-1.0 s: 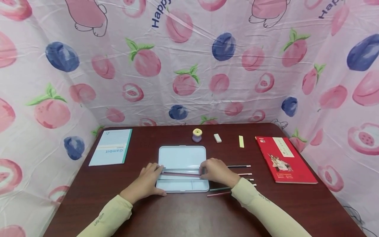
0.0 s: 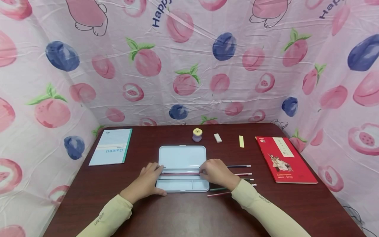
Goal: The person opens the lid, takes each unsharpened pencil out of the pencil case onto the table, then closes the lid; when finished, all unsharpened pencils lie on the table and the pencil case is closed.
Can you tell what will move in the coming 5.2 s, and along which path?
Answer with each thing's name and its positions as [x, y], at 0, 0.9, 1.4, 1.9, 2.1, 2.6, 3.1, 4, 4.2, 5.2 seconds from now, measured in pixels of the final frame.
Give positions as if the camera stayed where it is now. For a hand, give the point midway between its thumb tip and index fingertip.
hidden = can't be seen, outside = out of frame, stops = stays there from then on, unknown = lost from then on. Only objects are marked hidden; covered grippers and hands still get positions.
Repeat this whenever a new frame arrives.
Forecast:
red pencil: [183, 174] [200, 176] [217, 181] [226, 201] [228, 201] stops
right hand: [203, 175] [224, 179] [242, 188] [250, 197] [252, 198] [255, 200] [251, 195] [204, 172] [203, 173] [202, 177]

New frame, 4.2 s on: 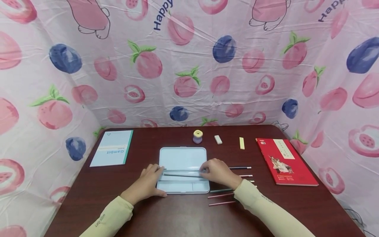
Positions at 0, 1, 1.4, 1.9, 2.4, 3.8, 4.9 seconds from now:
black pencil with white eraser: [184, 176] [183, 175] [183, 176] [182, 177] [183, 176] [224, 200] [233, 204]
right hand: [203, 174] [202, 179] [202, 179] [202, 178] [204, 176] [246, 200] [253, 204]

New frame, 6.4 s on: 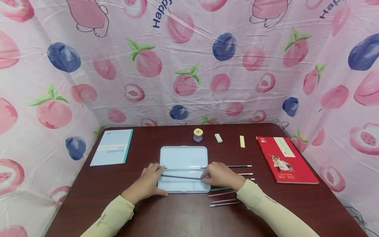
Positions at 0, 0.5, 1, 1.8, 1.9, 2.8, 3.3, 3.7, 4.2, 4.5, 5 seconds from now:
dark blue pencil: [183, 177] [182, 180] [182, 179] [196, 179] [198, 180] [228, 205] [231, 206] stops
right hand: [205, 180] [206, 181] [206, 180] [220, 179] [223, 180] [253, 202] [256, 206] [254, 204] [231, 173] [216, 155] [206, 149]

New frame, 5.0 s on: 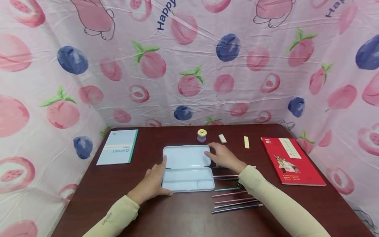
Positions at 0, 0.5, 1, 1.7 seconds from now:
light blue pencil case: [188, 169] [189, 171] [188, 179] [189, 180]
right hand: [210, 149] [212, 151] [214, 172] [208, 180]

